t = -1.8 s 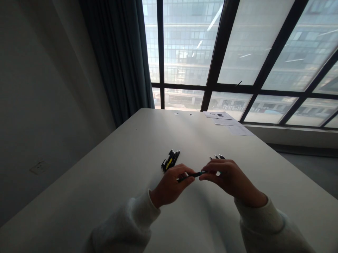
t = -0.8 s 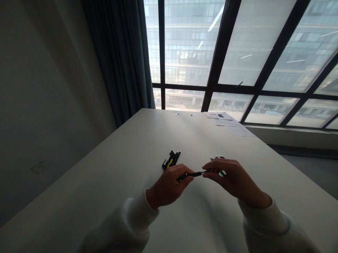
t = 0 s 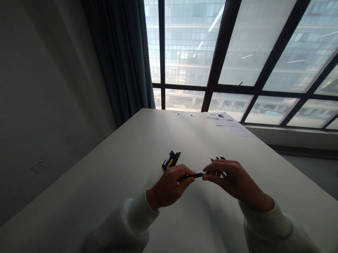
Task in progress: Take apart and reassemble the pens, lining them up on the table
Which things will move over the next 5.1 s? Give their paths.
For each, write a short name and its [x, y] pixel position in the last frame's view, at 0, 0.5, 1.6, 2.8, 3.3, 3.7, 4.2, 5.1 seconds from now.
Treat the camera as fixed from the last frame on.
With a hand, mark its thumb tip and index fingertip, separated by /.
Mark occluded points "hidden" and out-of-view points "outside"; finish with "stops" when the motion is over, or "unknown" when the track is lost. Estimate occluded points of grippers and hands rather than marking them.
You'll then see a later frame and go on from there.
green pen with dark grip: [194, 176] [195, 176] [194, 176] [187, 171] [192, 170] [189, 172] [199, 192] [200, 188]
left hand: [193, 179]/[197, 178] [194, 180]/[198, 179] [190, 176]/[196, 177] [194, 176]/[194, 180] [203, 176]/[202, 181] [200, 183]/[201, 184] [198, 192]/[207, 203] [201, 185]/[201, 173]
right hand: [205, 180]/[203, 174] [203, 182]/[202, 178] [199, 181]/[206, 196] [201, 174]/[207, 193] [208, 180]/[208, 197] [216, 167]/[201, 176] [205, 171]/[193, 155] [202, 182]/[205, 160]

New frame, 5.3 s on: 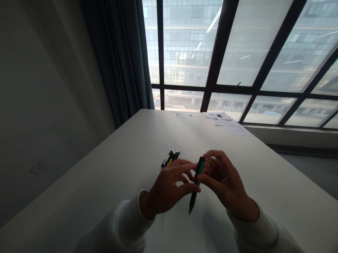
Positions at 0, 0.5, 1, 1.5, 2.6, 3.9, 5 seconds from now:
green pen with dark grip: hidden hidden hidden hidden [207, 162] [215, 164] [217, 167]
black pen with barcode label: hidden hidden hidden hidden [175, 160] [176, 163] [190, 170]
left hand: [202, 191]/[203, 167] [199, 180]/[203, 163] [199, 181]/[204, 165] [193, 176]/[196, 163] [173, 172]/[175, 164] [177, 175]/[174, 172] [179, 172]/[181, 173]
right hand: [200, 178]/[205, 157] [196, 174]/[204, 153] [196, 174]/[202, 155] [201, 168]/[203, 157] [211, 168]/[212, 168] [219, 171]/[221, 173] [204, 171]/[201, 171]

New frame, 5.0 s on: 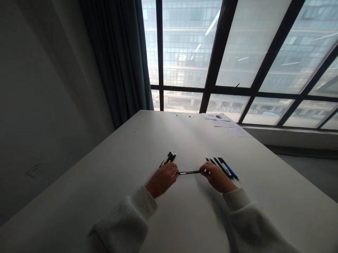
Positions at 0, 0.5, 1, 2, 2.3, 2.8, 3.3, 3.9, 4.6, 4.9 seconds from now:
black pen with barcode label: [189, 172] [198, 143] [199, 149] stops
left hand: [178, 174]/[180, 175] [172, 143]/[172, 138] [170, 148]/[172, 146] [170, 147]/[171, 143] [172, 148]/[169, 142] [171, 150]/[168, 144] stops
right hand: [202, 172]/[200, 173] [224, 148]/[221, 145] [227, 151]/[223, 155] [224, 154]/[224, 146] [226, 156]/[227, 146] [224, 156]/[225, 144] [229, 153]/[227, 147] [227, 154]/[226, 146] [225, 154]/[225, 146] [225, 155]/[226, 147]

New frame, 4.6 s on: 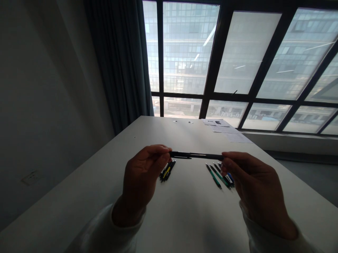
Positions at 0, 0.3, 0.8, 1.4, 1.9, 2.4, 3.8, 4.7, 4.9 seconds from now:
left hand: [169, 156]/[166, 151] [169, 157]/[165, 152] [169, 157]/[161, 155] [168, 157]/[160, 159] [169, 157]/[159, 158] [168, 155]/[159, 156] [165, 154]/[155, 155] [172, 158]/[173, 153] [183, 163]/[180, 151]

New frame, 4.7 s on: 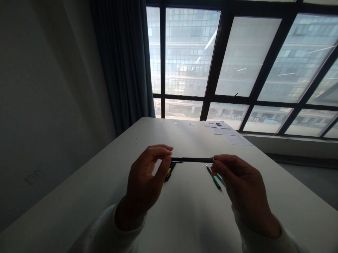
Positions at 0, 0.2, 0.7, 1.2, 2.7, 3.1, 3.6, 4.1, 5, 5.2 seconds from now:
black pen with barcode label: [190, 160] [190, 160] [182, 170] [183, 172] [182, 180] [181, 179] [182, 178] [181, 178] [176, 178] [174, 172]
small silver pen tip cone: [213, 160] [213, 160] [199, 169] [201, 171] [198, 178] [198, 176] [200, 174] [199, 174] [202, 170] [202, 175]
thin pen ink refill: hidden hidden hidden hidden hidden hidden hidden hidden [193, 170] [185, 160]
left hand: [170, 160]/[172, 155] [181, 164]/[178, 153] [186, 174]/[190, 167] [191, 177]/[194, 167] [198, 185]/[185, 183] [194, 181]/[185, 183] [194, 179]/[185, 181] [194, 181]/[184, 182] [191, 175]/[189, 178] [185, 165]/[187, 168]
right hand: [214, 165]/[215, 158] [214, 166]/[215, 159] [199, 171]/[198, 168] [202, 173]/[200, 177] [200, 182]/[196, 175] [199, 177]/[196, 181] [200, 179]/[195, 171] [200, 177]/[196, 170] [203, 174]/[200, 169] [200, 177]/[198, 177]

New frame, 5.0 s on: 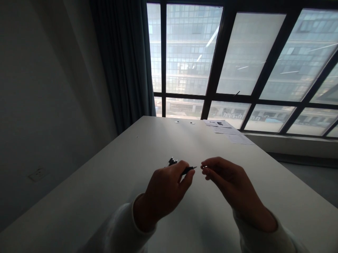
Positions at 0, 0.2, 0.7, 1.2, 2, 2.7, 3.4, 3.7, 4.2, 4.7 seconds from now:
black pen with barcode label: [178, 175] [175, 170] [173, 170] [181, 175] [181, 178] [179, 195] [181, 207] [180, 209] [181, 209] [176, 201]
small silver pen tip cone: [204, 167] [204, 173] [203, 183] [202, 190] stops
thin pen ink refill: [195, 167] [187, 157] [184, 155] [194, 165] [200, 168] [194, 175] [194, 180] [195, 182] [204, 184] [196, 186]
left hand: [193, 173]/[191, 175] [187, 163]/[189, 165] [185, 159]/[188, 164] [191, 169]/[195, 174] [193, 172]/[195, 178] [191, 179]/[191, 185] [191, 186]/[192, 192] [192, 187]/[193, 195] [194, 190]/[194, 197] [188, 179]/[187, 185]
right hand: [205, 171]/[202, 167] [202, 175]/[200, 175] [204, 187]/[200, 190] [200, 169]/[196, 165] [208, 164]/[208, 166] [210, 192]/[211, 195] [207, 184]/[208, 187] [207, 180]/[204, 184] [209, 179]/[211, 182] [202, 189]/[203, 189]

